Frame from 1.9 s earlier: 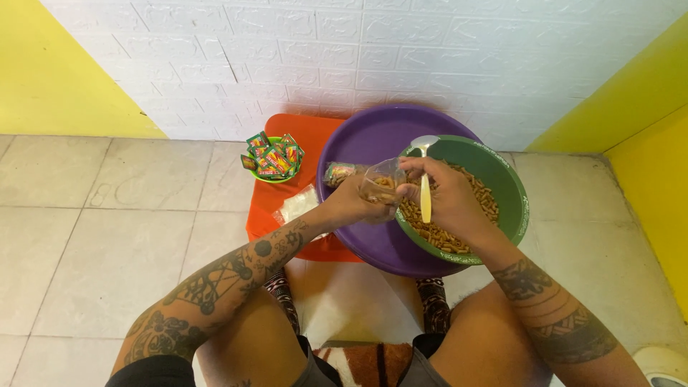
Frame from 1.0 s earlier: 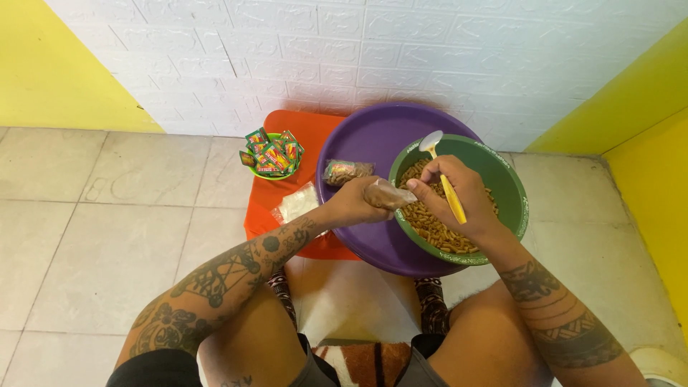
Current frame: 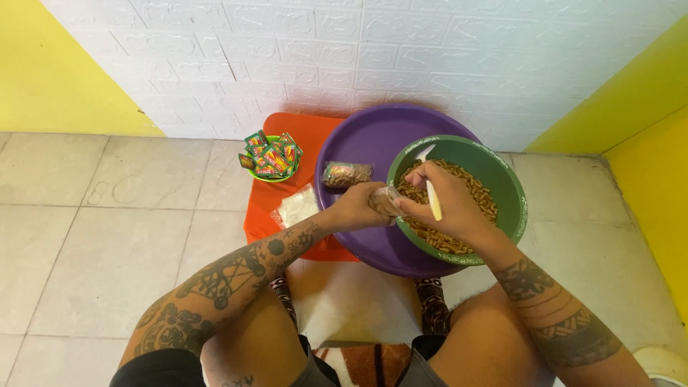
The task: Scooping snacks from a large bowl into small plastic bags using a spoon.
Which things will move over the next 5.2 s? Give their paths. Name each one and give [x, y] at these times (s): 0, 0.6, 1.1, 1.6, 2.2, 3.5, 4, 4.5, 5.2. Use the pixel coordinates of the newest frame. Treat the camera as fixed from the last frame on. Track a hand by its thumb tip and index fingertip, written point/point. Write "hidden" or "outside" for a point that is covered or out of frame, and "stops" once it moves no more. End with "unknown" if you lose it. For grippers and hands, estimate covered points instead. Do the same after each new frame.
clear plastic snack bag: [386, 201] [385, 199] [382, 198] [393, 194] [371, 190] [382, 195] [386, 198] [369, 188] [373, 191]
metal spoon: [429, 183] [457, 172] [462, 199] [478, 195] [509, 176] [412, 187] [422, 193] [440, 193] [424, 233]
left hand: [393, 222]/[393, 204] [383, 223]/[383, 202] [380, 219]/[382, 200] [391, 216]/[390, 200] [374, 218]/[376, 205] [389, 222]/[387, 199] [397, 224]/[394, 208] [375, 209]/[376, 192] [379, 214]/[378, 197]
right hand: [398, 203]/[417, 189] [456, 162]/[443, 168] [458, 192]/[455, 195] [466, 193]/[463, 192] [504, 169]/[490, 173] [403, 179]/[395, 185] [409, 186]/[399, 192] [444, 182]/[446, 192] [442, 228]/[435, 204]

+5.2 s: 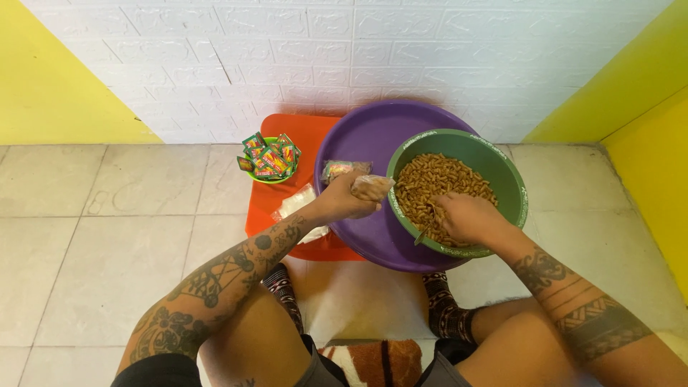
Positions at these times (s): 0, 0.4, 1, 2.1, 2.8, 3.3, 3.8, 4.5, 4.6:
clear plastic snack bag: [372, 188] [394, 202] [385, 186] [376, 199] [376, 204] [377, 197] [380, 191] stops
left hand: [378, 211]/[377, 194] [403, 227]/[403, 211] [394, 196]/[385, 177] [370, 186]/[375, 180] [369, 193]/[378, 188] [364, 188]/[371, 177] [363, 181]/[370, 174] [366, 178]/[369, 167] [365, 179]/[370, 165]
right hand: [442, 222]/[435, 198] [401, 199]/[400, 194] [394, 177]/[393, 182] [387, 187]/[387, 189] [397, 196]/[397, 198] [394, 185]/[394, 187] [397, 184]/[399, 182] [397, 176]/[397, 178] [398, 177]/[396, 179]

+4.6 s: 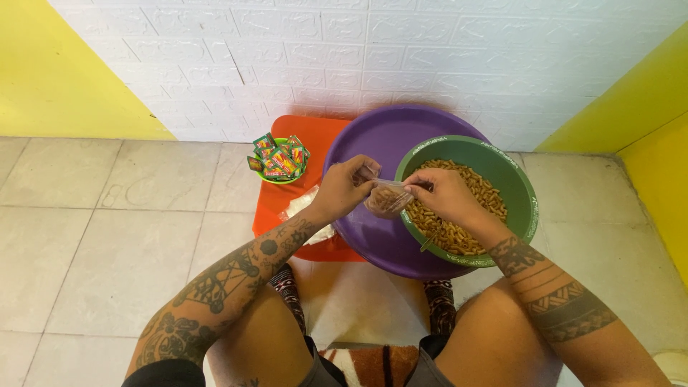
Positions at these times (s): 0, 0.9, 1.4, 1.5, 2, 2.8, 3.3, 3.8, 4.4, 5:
clear plastic snack bag: [389, 199] [389, 196] [392, 193] [394, 193] [395, 188] [387, 196] [388, 187] [380, 182] [386, 188] [361, 169]
left hand: [373, 184]/[378, 170] [375, 182]/[379, 170] [390, 215]/[384, 161] [395, 226]/[389, 167] [400, 215]/[399, 184] [391, 218]/[392, 188] [390, 216]/[389, 188] [385, 211]/[383, 181] [389, 217]/[388, 193] [380, 204]/[374, 177]
right hand: [406, 183]/[404, 184] [408, 180]/[406, 182] [404, 176]/[403, 181] [403, 177]/[402, 181] [402, 179]/[406, 163] [402, 190]/[402, 187] [386, 201]/[396, 180] [407, 180]/[405, 160] [426, 167]/[425, 164] [439, 242]/[423, 228]

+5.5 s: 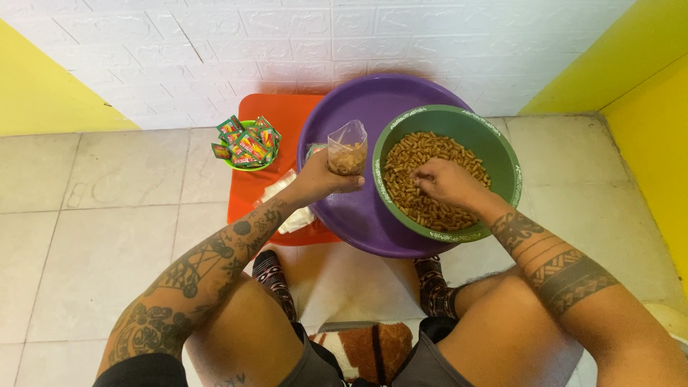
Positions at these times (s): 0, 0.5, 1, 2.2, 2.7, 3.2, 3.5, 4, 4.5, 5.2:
clear plastic snack bag: [347, 149] [355, 160] [362, 167] [368, 167] [361, 158] [356, 159] [351, 162] [357, 167] [371, 178] [368, 159]
metal spoon: [418, 185] [449, 175] [477, 159] [396, 166] [451, 146] [444, 169] [459, 164] [490, 142] [441, 138] [394, 164]
left hand: [368, 190]/[359, 164] [361, 196]/[358, 165] [365, 200]/[364, 168] [378, 201]/[380, 173] [374, 192]/[371, 162] [371, 192]/[367, 161] [369, 198]/[365, 168] [368, 206]/[362, 176] [385, 218]/[376, 193] [389, 196]/[386, 169]
right hand: [416, 180]/[415, 177] [451, 172]/[445, 170] [480, 154]/[475, 152] [398, 158]/[387, 164] [453, 138]/[451, 149] [444, 162]/[443, 163] [459, 158]/[454, 160] [489, 136]/[483, 136] [448, 129]/[438, 128] [398, 154]/[384, 156]

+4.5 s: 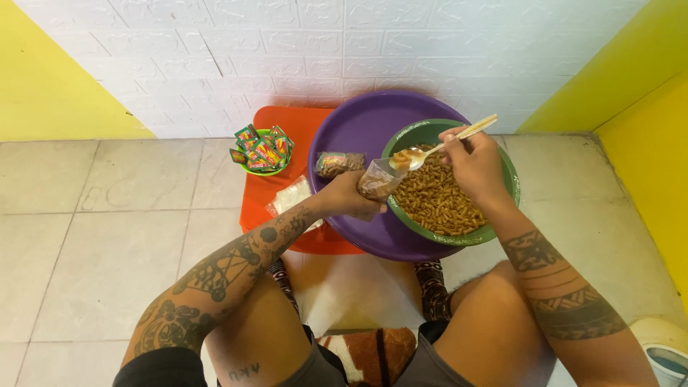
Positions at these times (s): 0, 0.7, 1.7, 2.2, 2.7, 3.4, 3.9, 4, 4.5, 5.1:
clear plastic snack bag: [380, 181] [378, 162] [341, 154] [327, 169] [344, 193] [355, 165] [354, 166] [358, 165] [362, 166] [402, 165]
metal spoon: [445, 143] [404, 160] [407, 189] [396, 208] stops
green and red sauce sachet: hidden hidden hidden hidden hidden hidden hidden hidden [278, 147] [351, 132]
left hand: [392, 217]/[383, 195] [396, 196]/[394, 172] [359, 182]/[350, 157] [337, 202]/[331, 178] [357, 221]/[357, 199] [280, 171]/[273, 147] [278, 165]/[281, 160] [276, 167]/[280, 159] [281, 161]/[286, 160] [355, 140]/[358, 126]
right hand: [451, 137]/[442, 136] [407, 153]/[394, 155] [406, 188]/[411, 193] [398, 212]/[395, 176] [357, 184]/[357, 185] [368, 154]/[371, 155] [364, 156]/[368, 157] [366, 157]/[370, 157] [371, 155]/[374, 159] [414, 153]/[413, 155]

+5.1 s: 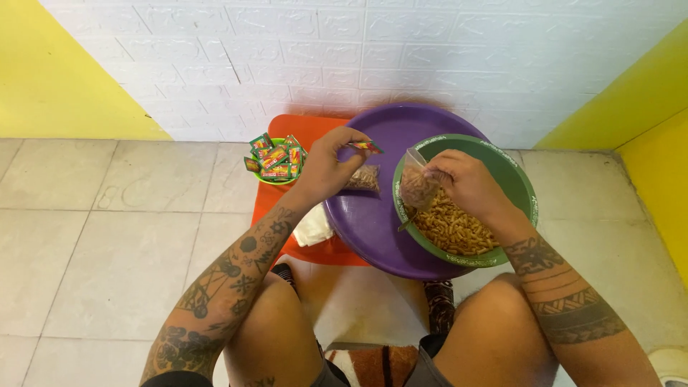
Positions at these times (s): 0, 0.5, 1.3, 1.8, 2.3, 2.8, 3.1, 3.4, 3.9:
clear plastic snack bag: [416, 182] [418, 197] [406, 201] [403, 201] [400, 183] [395, 191] [389, 191] [408, 180] [406, 187]
green and red sauce sachet: [365, 147] [408, 167] [403, 162] [394, 174] [396, 167] [397, 177] [392, 171] [394, 176] [390, 166]
left hand: [370, 155]/[374, 142] [409, 173]/[413, 160] [408, 166]/[409, 163] [399, 184]/[399, 175] [391, 171]/[395, 167] [392, 182]/[392, 176] [386, 174]/[388, 171] [391, 178]/[393, 174] [396, 171]/[397, 164]
right hand: [429, 171]/[427, 172] [421, 182]/[418, 188] [426, 179]/[415, 181] [424, 174]/[408, 179] [424, 166]/[415, 155] [421, 177]/[418, 176] [421, 175]/[419, 175] [430, 160]/[427, 161] [428, 169]/[427, 170]

